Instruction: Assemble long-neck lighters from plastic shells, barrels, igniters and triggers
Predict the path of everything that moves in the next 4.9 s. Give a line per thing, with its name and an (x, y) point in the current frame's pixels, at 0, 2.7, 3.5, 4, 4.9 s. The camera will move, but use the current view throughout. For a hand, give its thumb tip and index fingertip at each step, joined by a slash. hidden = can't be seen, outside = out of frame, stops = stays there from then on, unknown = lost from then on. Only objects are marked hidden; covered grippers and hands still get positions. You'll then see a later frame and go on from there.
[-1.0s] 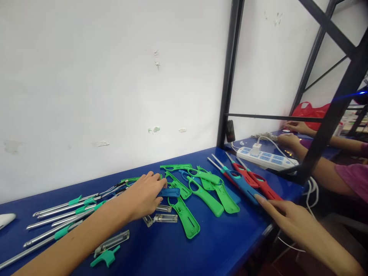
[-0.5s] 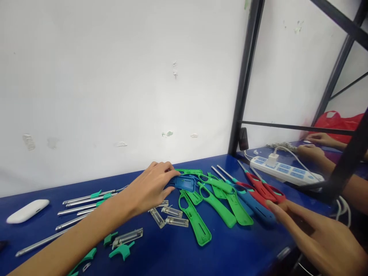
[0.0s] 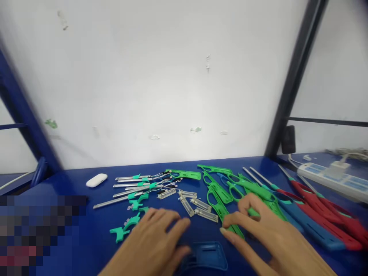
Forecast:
metal barrel with teal collar and wired igniter: (131, 197) (131, 196) (133, 199) (126, 205) (116, 233)

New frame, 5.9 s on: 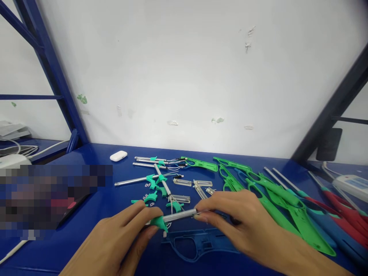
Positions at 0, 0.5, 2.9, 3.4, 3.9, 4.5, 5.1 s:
metal barrel with teal collar and wired igniter: (161, 221) (168, 230) (126, 249) (132, 243) (128, 240) stops
left hand: (153, 230)/(160, 214) (154, 238)/(162, 217) (119, 249)/(144, 250) (133, 253)/(160, 237) (169, 239)/(178, 238) (169, 239)/(181, 235) (169, 238)/(181, 235)
right hand: (196, 212)/(194, 216) (196, 220)/(190, 227) (174, 250)/(172, 249) (199, 223)/(196, 225) (210, 239)/(205, 246) (217, 245)/(209, 249) (224, 248)/(206, 241)

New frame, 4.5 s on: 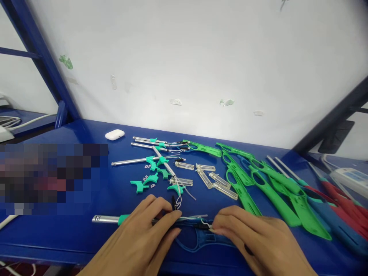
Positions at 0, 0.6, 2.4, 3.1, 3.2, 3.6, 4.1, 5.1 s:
blue plastic lighter shell half: (205, 237) (205, 237) (203, 230) (205, 232) (205, 232) (208, 232) (210, 233) (212, 232)
teal plastic trigger: (138, 186) (138, 186) hidden (192, 227) (194, 229) (198, 230) (200, 229) (202, 229)
right hand: (223, 229)/(211, 230) (233, 234)/(209, 224) (220, 237)/(207, 232) (219, 232)/(203, 231) (221, 229)/(203, 230) (224, 233)/(209, 235) (226, 235)/(211, 235) (228, 236)/(209, 233)

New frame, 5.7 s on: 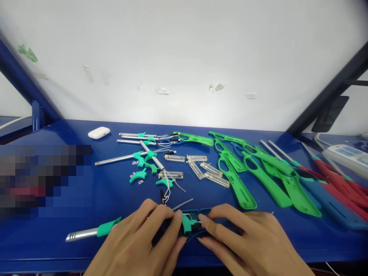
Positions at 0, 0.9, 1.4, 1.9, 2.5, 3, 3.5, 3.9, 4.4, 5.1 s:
metal barrel with teal collar and wired igniter: (111, 228) (123, 227) (125, 222) (125, 215) stops
clear plastic fuel tank: (217, 180) (217, 180) (217, 180) (217, 180) (216, 178) (220, 184) (189, 211) (190, 214) (189, 219) (217, 200)
left hand: (163, 231)/(183, 224) (127, 228)/(159, 219) (126, 224)/(157, 217) (136, 203)/(151, 201) (138, 178)/(142, 185) (137, 178)/(140, 184) (167, 220)/(173, 230) (165, 209)/(178, 218) (163, 213)/(158, 239) (168, 205)/(182, 203)
right hand: (212, 240)/(198, 228) (209, 231)/(197, 209) (237, 218)/(225, 202) (261, 210)/(251, 196) (210, 179)/(213, 175) (222, 187)/(218, 183) (191, 217)/(185, 204) (191, 217)/(186, 206) (200, 212)/(183, 206) (221, 197)/(208, 202)

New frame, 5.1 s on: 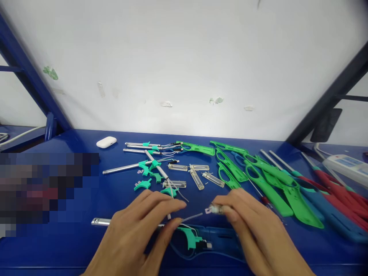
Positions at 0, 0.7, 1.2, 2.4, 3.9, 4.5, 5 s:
metal barrel with teal collar and wired igniter: (109, 222) (126, 223) (125, 224) (126, 224) (125, 225) (126, 225) (121, 225)
clear plastic fuel tank: (220, 209) (223, 218) (224, 220) (223, 221) (219, 224) stops
left hand: (173, 214)/(188, 211) (189, 213)/(198, 228) (185, 212)/(196, 227) (185, 214)/(198, 227) (191, 216)/(201, 231) (193, 216)/(203, 231) (170, 226)/(187, 220)
right hand: (224, 206)/(212, 211) (220, 210)/(216, 223) (218, 214)/(214, 228) (216, 217)/(212, 227) (213, 228)/(209, 227) (213, 230)/(209, 224) (214, 224)/(207, 218)

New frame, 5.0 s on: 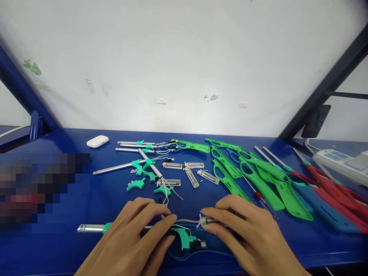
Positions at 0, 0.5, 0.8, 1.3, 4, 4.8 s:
metal barrel with teal collar and wired igniter: (110, 228) (112, 227) (116, 225) (117, 222) (117, 227) (117, 227)
clear plastic fuel tank: (212, 221) (212, 228) (210, 231) (211, 232) (214, 224) (214, 224)
screwdriver with red and clear handle: (260, 198) (260, 198) (260, 198) (260, 198) (276, 190) (241, 198)
left hand: (162, 226)/(180, 219) (165, 225)/(179, 231) (158, 226)/(179, 229) (160, 226)/(184, 227) unknown
right hand: (207, 222)/(200, 216) (205, 230)/(203, 232) (205, 232)/(199, 229) (215, 237)/(204, 234) (273, 195)/(276, 182) (252, 206)/(246, 196)

